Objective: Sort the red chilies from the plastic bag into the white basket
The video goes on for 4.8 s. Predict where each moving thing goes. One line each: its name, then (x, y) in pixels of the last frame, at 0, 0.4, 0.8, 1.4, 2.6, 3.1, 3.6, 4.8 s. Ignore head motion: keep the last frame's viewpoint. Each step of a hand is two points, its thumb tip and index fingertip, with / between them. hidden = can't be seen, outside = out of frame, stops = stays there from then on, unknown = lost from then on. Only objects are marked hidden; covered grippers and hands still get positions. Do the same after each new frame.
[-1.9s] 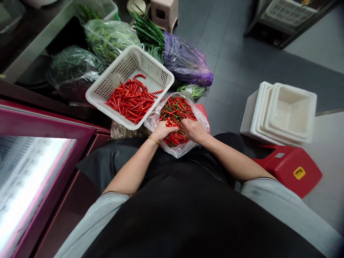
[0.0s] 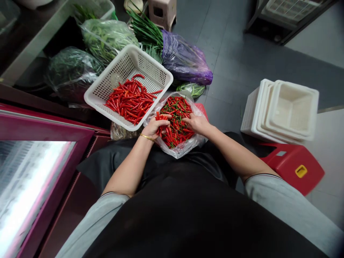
handful of red chilies: (162, 118) (130, 94) hidden hidden hidden hidden hidden hidden
handful of red chilies: hidden hidden hidden (171, 125) (166, 124) (166, 122) (174, 120) (179, 130)
left hand: (170, 122)/(171, 117) (146, 103)/(138, 89) (180, 124)/(176, 126) (174, 130)/(171, 127) (178, 126)/(172, 129) (175, 123)/(172, 127) (183, 117)/(178, 122) (180, 133)/(180, 131)
right hand: (184, 124)/(182, 121) (180, 124)/(183, 123) (181, 121)/(181, 119) (172, 121)/(172, 123) (176, 121)/(177, 126) (176, 130)/(181, 129) (178, 123)/(183, 128) (186, 132)/(187, 133)

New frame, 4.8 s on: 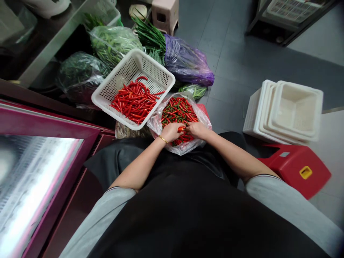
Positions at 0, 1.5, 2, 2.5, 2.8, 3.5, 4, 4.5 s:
handful of red chilies: (181, 129) (172, 124) (168, 117) (171, 123) (168, 121) (166, 117) (156, 114) (163, 115)
left hand: (181, 132)/(181, 130) (179, 127)/(176, 124) (176, 122)/(170, 121) (171, 125)/(172, 122) (175, 125)/(176, 119) (175, 121)/(171, 117) (163, 119)/(160, 117) (171, 119)/(167, 114)
right hand: (187, 131)/(188, 132) (180, 127)/(186, 130) (176, 114)/(178, 121) (175, 125)/(176, 123) (172, 119)/(181, 126) (173, 112)/(175, 116) (166, 122)/(164, 122) (177, 111)/(172, 116)

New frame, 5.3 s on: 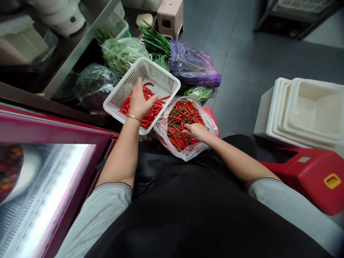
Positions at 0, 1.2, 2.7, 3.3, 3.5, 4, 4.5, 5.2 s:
handful of red chilies: hidden hidden (177, 125) (170, 121) (174, 126) (168, 119) (180, 125) (177, 125)
left hand: (166, 104)/(162, 93) (180, 122)/(176, 128) (181, 127)/(179, 126) (177, 122)/(173, 125) (180, 128)/(175, 129) (175, 123)/(173, 123) (187, 127)/(185, 128) (182, 128)/(181, 128)
right hand: (183, 130)/(185, 129) (185, 136)/(189, 136) (179, 120)/(181, 124) (178, 142)/(177, 135) (190, 129)/(189, 125) (185, 132)/(184, 132) (185, 119)/(186, 120) (187, 132)/(188, 133)

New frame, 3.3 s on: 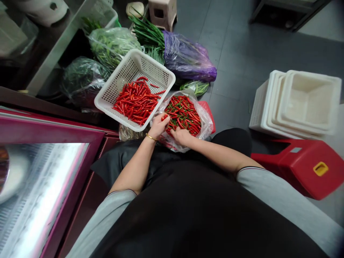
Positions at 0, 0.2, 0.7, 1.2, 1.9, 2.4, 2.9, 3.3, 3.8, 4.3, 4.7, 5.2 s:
handful of red chilies: (164, 117) (169, 122) (163, 115) (175, 121) (172, 122) (177, 125) (175, 125) (172, 122) (174, 125) (172, 125) (176, 126) (164, 120)
left hand: (172, 118)/(168, 121) (175, 124)/(171, 126) (170, 119)/(168, 120) (182, 122)/(180, 124) (178, 124)/(176, 124) (177, 128)/(179, 126) (181, 128)/(180, 127) (181, 122)/(178, 123) (185, 126)/(182, 131) (181, 128)/(178, 129) (185, 133)/(181, 130) (171, 122)/(170, 122)
right hand: (174, 138)/(172, 132) (185, 125)/(184, 121) (181, 128)/(180, 128) (180, 114)/(181, 115) (183, 128)/(184, 129) (183, 131)/(184, 131) (193, 119)/(191, 119) (181, 122)/(183, 126) (184, 121)/(190, 124) (185, 127)/(182, 124) (183, 124)/(182, 129) (178, 115)/(179, 115)

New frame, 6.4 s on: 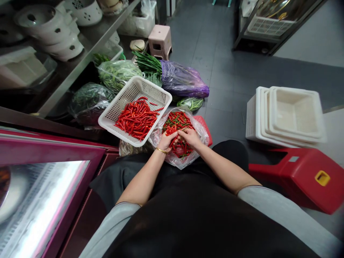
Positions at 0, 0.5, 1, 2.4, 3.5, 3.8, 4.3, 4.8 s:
handful of red chilies: (170, 131) (170, 133) (176, 139) (167, 131) (169, 136) (171, 136) (168, 130) (162, 127)
left hand: (179, 132)/(177, 133) (179, 137)/(174, 136) (184, 145)/(178, 142) (173, 136)/(171, 132) (177, 133)/(174, 134) (179, 142)/(177, 140) (170, 134)/(170, 129) (169, 129)/(166, 127)
right hand: (178, 129)/(180, 134) (179, 128)/(183, 136) (175, 130)/(179, 136) (183, 129)/(184, 130) (174, 140)/(177, 142) (174, 130)/(177, 138) (178, 124)/(178, 125) (177, 129)/(178, 132)

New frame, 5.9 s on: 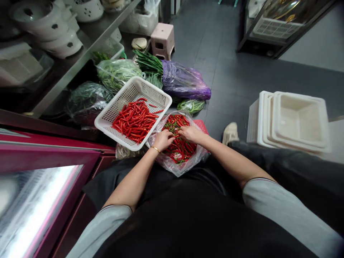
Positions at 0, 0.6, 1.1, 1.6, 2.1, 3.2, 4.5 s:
handful of red chilies: hidden hidden hidden (169, 144) (175, 141) (173, 141) (168, 137)
left hand: (175, 137)/(175, 139) (180, 139)/(179, 145) (181, 144)/(180, 145) (172, 140)/(172, 142) (178, 139)/(176, 141) (179, 144)/(173, 146) (168, 139)/(171, 136)
right hand: (182, 135)/(178, 132) (181, 134)/(181, 142) (180, 139)/(183, 142) (185, 131)/(187, 136) (178, 132)/(178, 139) (177, 134)/(180, 139) (170, 134)/(175, 137)

